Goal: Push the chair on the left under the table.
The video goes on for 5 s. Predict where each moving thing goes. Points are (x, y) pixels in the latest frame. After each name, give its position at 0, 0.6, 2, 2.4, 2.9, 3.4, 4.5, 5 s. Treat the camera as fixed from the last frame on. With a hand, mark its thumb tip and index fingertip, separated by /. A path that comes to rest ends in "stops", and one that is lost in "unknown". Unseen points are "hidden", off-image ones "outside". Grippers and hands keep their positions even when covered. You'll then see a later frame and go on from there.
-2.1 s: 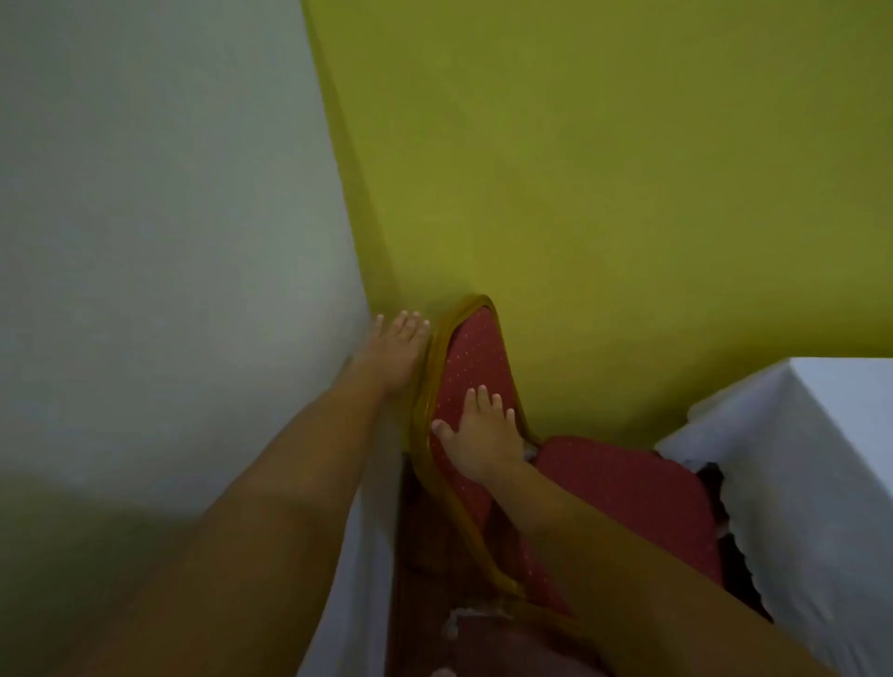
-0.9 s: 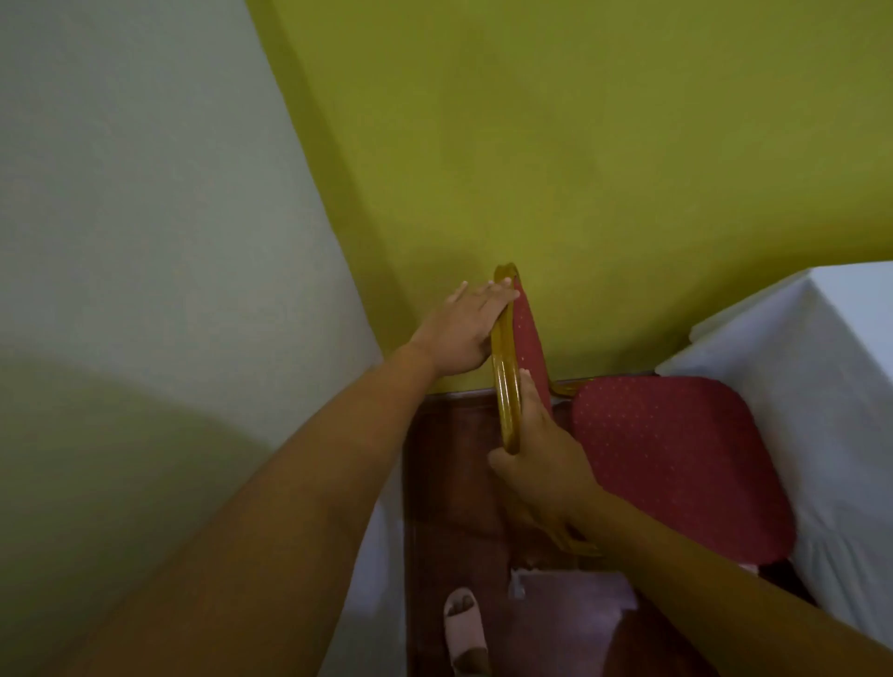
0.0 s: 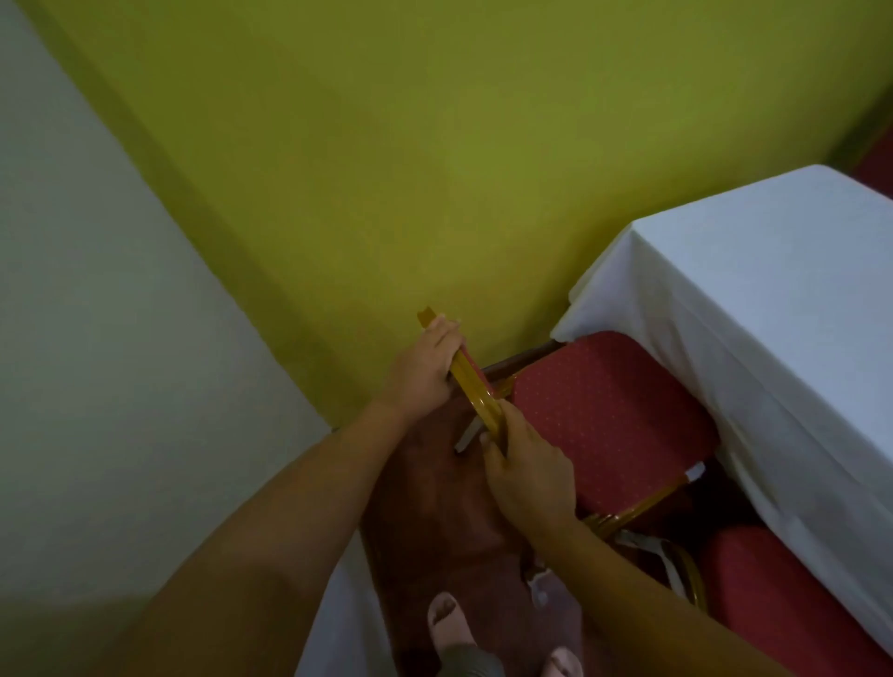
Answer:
red padded chair with gold frame: (565, 426) (616, 406) (621, 389) (616, 408) (620, 398) (627, 400) (625, 440) (639, 423)
left hand: (451, 364)/(458, 346) (530, 371)/(553, 337) (566, 287)/(559, 319) (564, 315)/(545, 344) (583, 298)/(557, 321) (584, 300)/(563, 329) (571, 316)/(551, 347) (605, 312)/(578, 346)
right hand: (486, 431)/(493, 399) (591, 428)/(596, 401) (630, 363)/(617, 416) (636, 394)/(615, 435) (652, 374)/(631, 419) (639, 369)/(628, 422) (570, 407)/(593, 434) (626, 402)/(651, 439)

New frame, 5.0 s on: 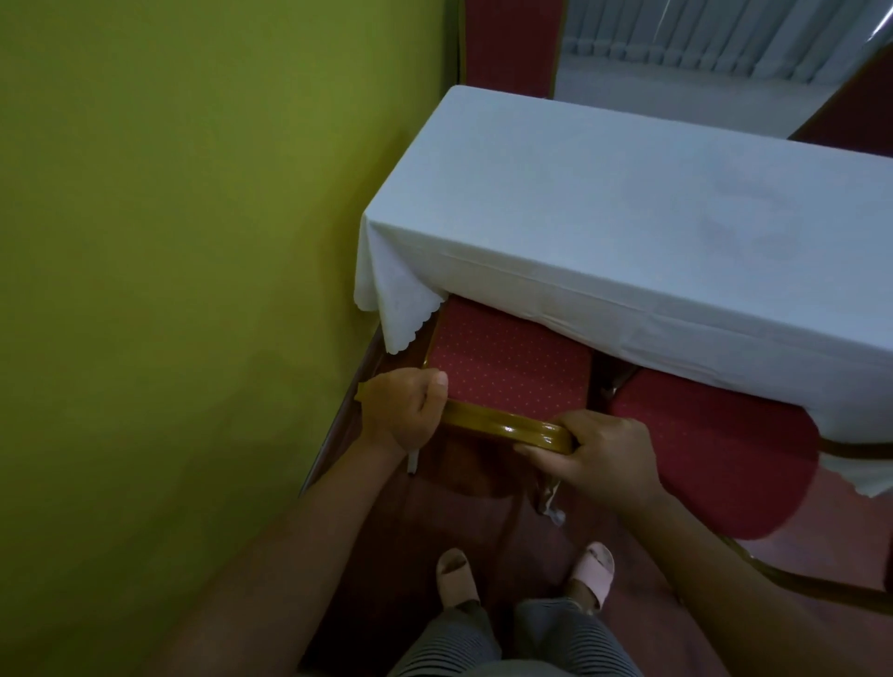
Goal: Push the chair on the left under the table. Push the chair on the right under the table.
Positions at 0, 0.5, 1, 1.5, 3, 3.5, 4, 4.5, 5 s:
red padded chair with gold frame: (746, 468) (746, 468) (746, 468) (746, 468) (746, 468) (746, 468) outside outside outside
left hand: (436, 361)/(431, 399) (439, 354)/(437, 387) (416, 340)/(420, 374) (395, 357)/(408, 392) (855, 454)/(816, 415) outside outside outside outside
right hand: (524, 436)/(558, 440) (554, 390)/(562, 426) (529, 375)/(545, 425) (517, 400)/(536, 447) outside outside outside outside outside

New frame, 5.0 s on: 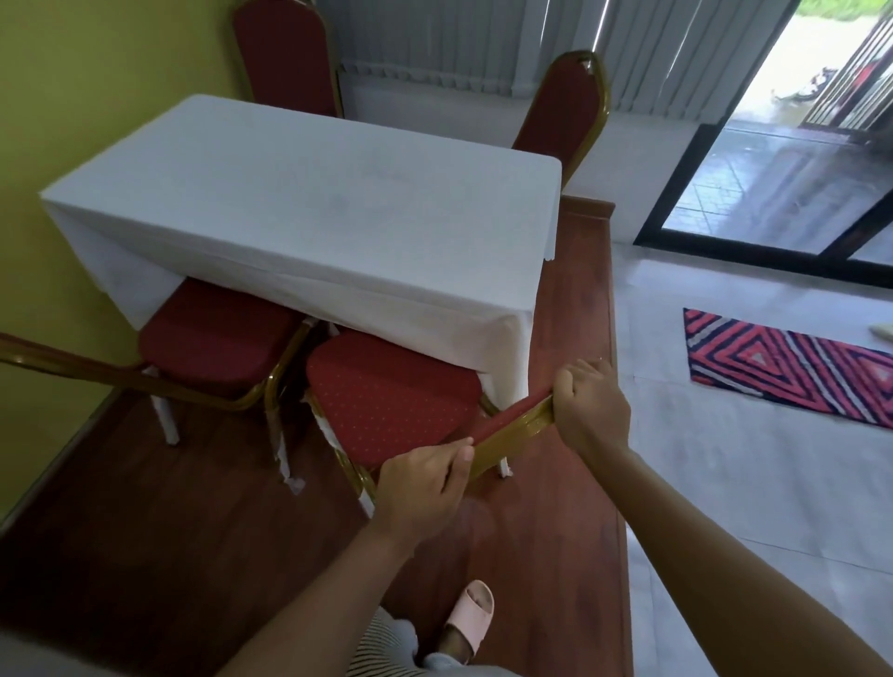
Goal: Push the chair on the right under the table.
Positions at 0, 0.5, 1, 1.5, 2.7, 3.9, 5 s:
red padded chair with gold frame: (419, 419) (403, 426) (375, 427) (358, 419) (323, 404) (328, 388) (333, 395)
left hand: (467, 445)/(471, 446) (346, 460)/(360, 465) (225, 445)/(245, 447) (189, 415)/(216, 429) (115, 356)/(136, 387) (145, 343)/(159, 375) (236, 328)/(250, 331)
right hand: (567, 375)/(559, 404) (487, 419)/(490, 452) (365, 450)/(389, 478) (315, 427)/(351, 473) (239, 394)/(249, 436) (239, 369)/(243, 414) (305, 345)/(322, 341)

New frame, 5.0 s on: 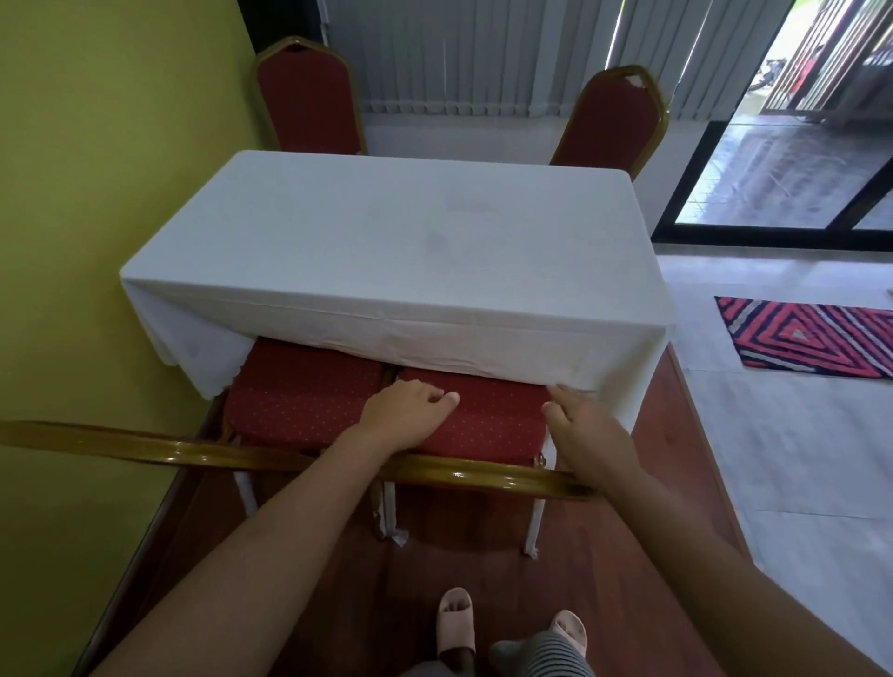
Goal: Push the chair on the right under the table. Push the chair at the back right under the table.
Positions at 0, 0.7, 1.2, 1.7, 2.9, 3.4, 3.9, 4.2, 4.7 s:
left hand: (457, 390)/(447, 390) (632, 356)/(605, 335) (730, 311)/(699, 293) (729, 211)/(706, 202) (666, 78)/(648, 75) (597, 57)/(580, 56) (543, 54)/(526, 56) (508, 58)/(492, 61) (424, 61)/(408, 66)
right hand: (550, 399)/(545, 390) (712, 387)/(714, 375) (814, 326)/(799, 316) (792, 222)/(783, 216) (694, 83)/(687, 84) (621, 55)/(614, 58) (555, 43)/(544, 49) (516, 45)/(503, 49) (427, 42)/(413, 45)

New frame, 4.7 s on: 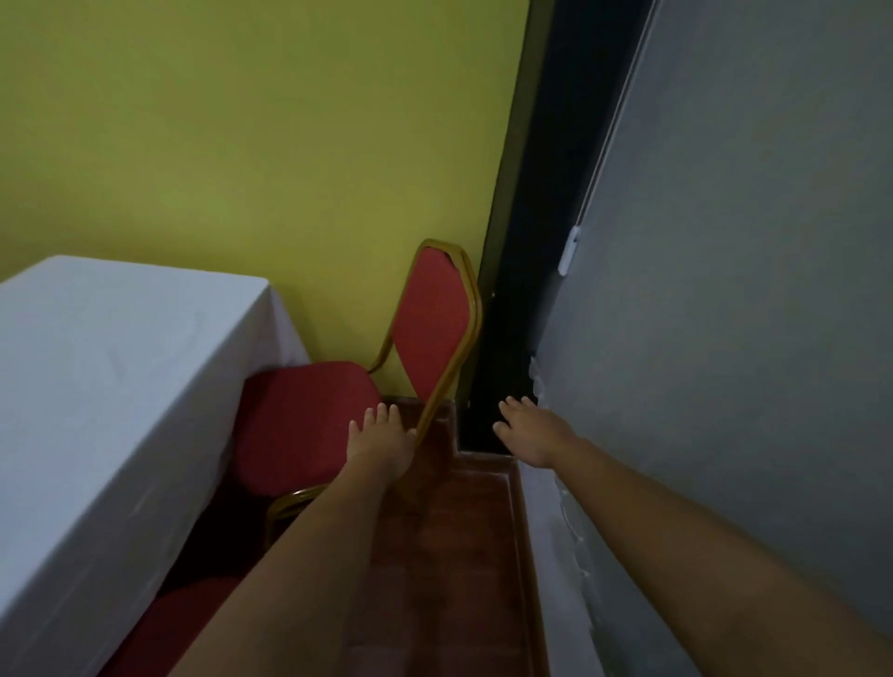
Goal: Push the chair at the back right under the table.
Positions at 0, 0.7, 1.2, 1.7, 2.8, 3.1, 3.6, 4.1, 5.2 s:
red padded chair with gold frame: (356, 398) (356, 398) (378, 392) (349, 414) (332, 416) (329, 414) (323, 444) (330, 466) (262, 462)
left hand: (412, 425)/(392, 400) (486, 316)/(460, 300) (483, 317)/(447, 296) (451, 352)/(423, 327) (438, 320)/(416, 311) (434, 313)/(414, 301) (428, 353)/(405, 347) (450, 360)/(428, 358) (362, 358)/(332, 369)
right hand: (497, 421)/(502, 398) (475, 266)/(474, 259) (456, 248)/(450, 242) (425, 265)/(412, 260) (418, 267)/(413, 286) (412, 259)/(408, 277) (416, 288)/(416, 312) (428, 301)/(432, 322) (358, 296)/(352, 318)

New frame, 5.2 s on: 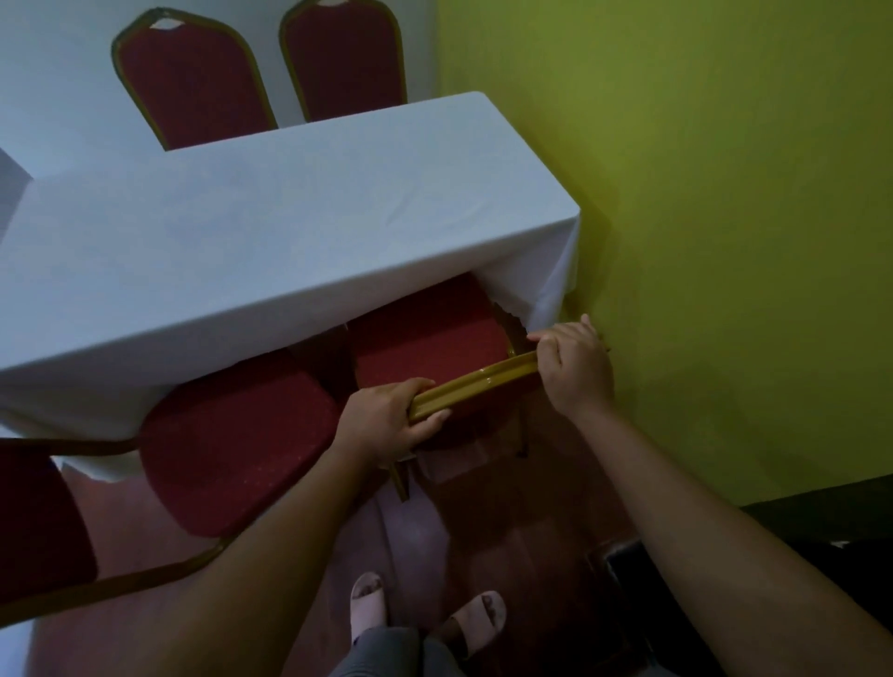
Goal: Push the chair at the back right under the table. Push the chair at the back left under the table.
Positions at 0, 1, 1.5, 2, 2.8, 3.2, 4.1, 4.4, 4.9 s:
red padded chair with gold frame: (449, 366) (433, 367) (376, 389) (471, 358) stops
red padded chair with gold frame: (174, 475) (174, 475) (174, 475) (174, 475) (200, 457) (209, 460) (229, 452) (237, 445) (241, 447)
left hand: (446, 408)/(431, 380) (466, 394)/(448, 385) (303, 419)/(313, 405) (7, 471)/(16, 439) outside outside outside outside outside
right hand: (552, 333)/(533, 348) (566, 322)/(559, 322) (492, 362)/(538, 337) (170, 440)/(218, 396) outside outside outside outside outside

